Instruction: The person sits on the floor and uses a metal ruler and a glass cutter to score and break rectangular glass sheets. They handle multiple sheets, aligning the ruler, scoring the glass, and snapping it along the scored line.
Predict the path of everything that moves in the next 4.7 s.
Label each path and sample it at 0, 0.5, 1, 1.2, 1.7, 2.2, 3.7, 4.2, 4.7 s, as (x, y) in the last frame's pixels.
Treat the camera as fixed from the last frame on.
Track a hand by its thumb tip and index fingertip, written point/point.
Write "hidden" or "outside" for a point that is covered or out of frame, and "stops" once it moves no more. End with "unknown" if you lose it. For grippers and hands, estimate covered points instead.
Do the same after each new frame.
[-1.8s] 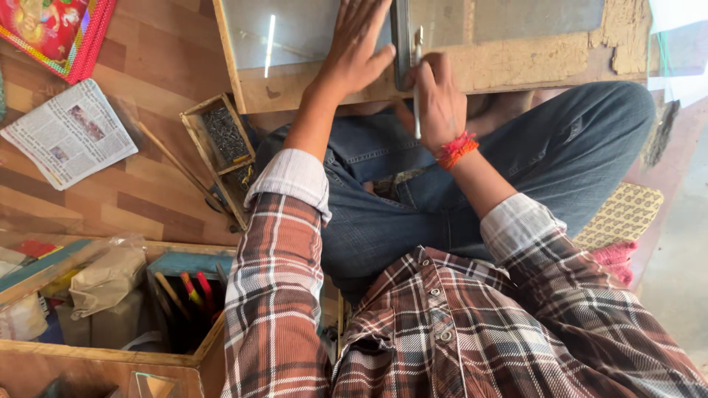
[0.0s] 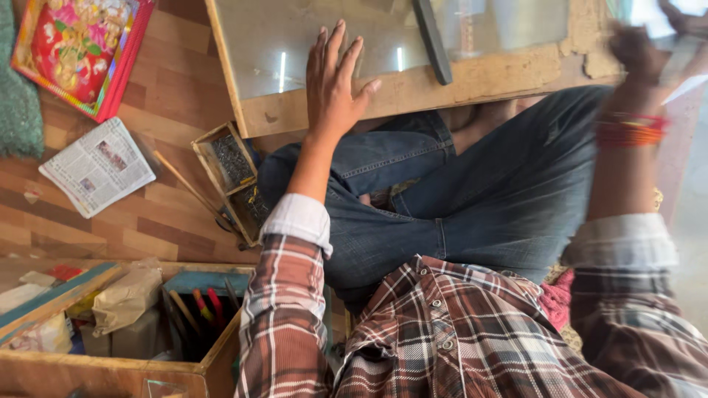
dark metal ruler: (431, 39) (431, 39) (431, 39) (431, 39) (416, 38) (380, 63) (382, 56) (380, 55) (376, 65)
glass cutter: (680, 57) (683, 75) (686, 89) (695, 87) (441, 66) (418, 92) hidden hidden (411, 80)
rectangular clear glass sheet: (658, 28) (665, 41) (670, 51) (665, 48) (649, 50) stops
left hand: (380, 79)/(360, 32) (362, 79)/(348, 39) (381, 53)/(372, 17) (375, 48)/(365, 18) (383, 54)/(366, 8) (386, 89)/(376, 19) (393, 97)/(383, 18) (396, 97)/(385, 20) (390, 94)/(381, 24)

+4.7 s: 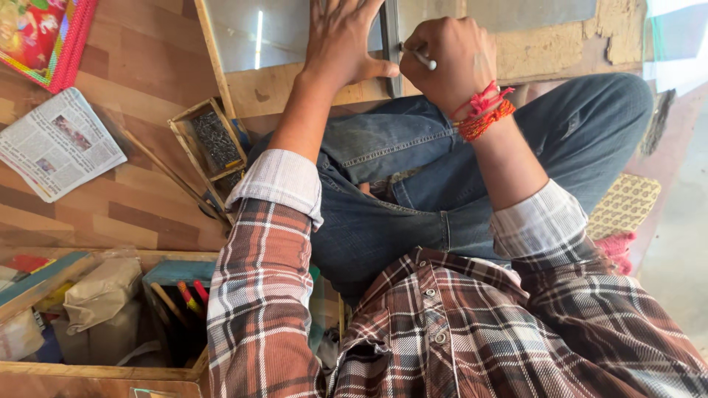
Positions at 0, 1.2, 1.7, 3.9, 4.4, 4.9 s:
dark metal ruler: (392, 42) outside stops
glass cutter: (420, 57) (433, 84) (433, 87) (682, 18) (410, 43) (389, 43)
rectangular clear glass sheet: (297, 31) (317, 69) (322, 16) outside stops
left hand: (393, 71)/outside (397, 103)/(380, 48) (395, 108)/(377, 51) unknown
right hand: (406, 54)/(410, 51) (420, 105)/(424, 84) (423, 103)/(429, 80) (643, 27)/(668, 18) (401, 61)/(403, 26) (385, 63)/(382, 32)

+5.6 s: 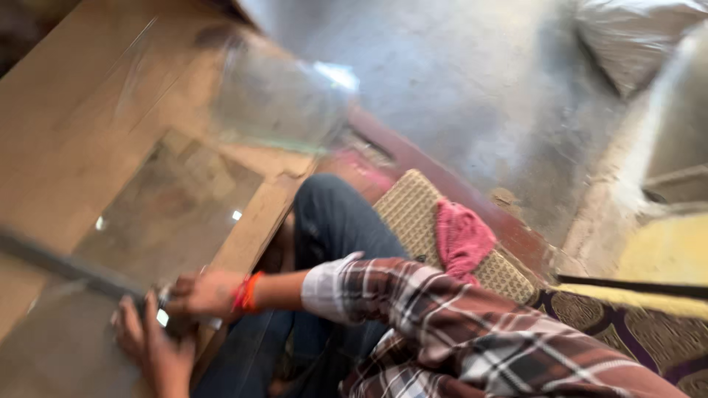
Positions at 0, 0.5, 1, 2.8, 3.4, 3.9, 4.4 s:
dark metal ruler: (72, 269) outside (105, 367) (120, 340) (123, 344) (163, 283) (163, 283)
glass cutter: (183, 306) (180, 305) (206, 293) (149, 270) (189, 316) (229, 278) (222, 266)
rectangular clear glass sheet: (66, 343) (66, 343) (66, 343) (66, 343) (95, 377) (117, 376) (115, 369)
left hand: (190, 317)/(152, 291) (195, 313)/(122, 293) (208, 309)/(131, 292) (209, 309)/(133, 289) (190, 303)/(125, 294) (226, 322)/(179, 309) (227, 320)/(160, 320)
right hand: (202, 313)/(166, 308) (195, 312)/(178, 312) (190, 300)/(192, 295) (139, 287)/(140, 280) (190, 334)/(183, 317) (218, 289)/(216, 286) (209, 282)/(214, 269)

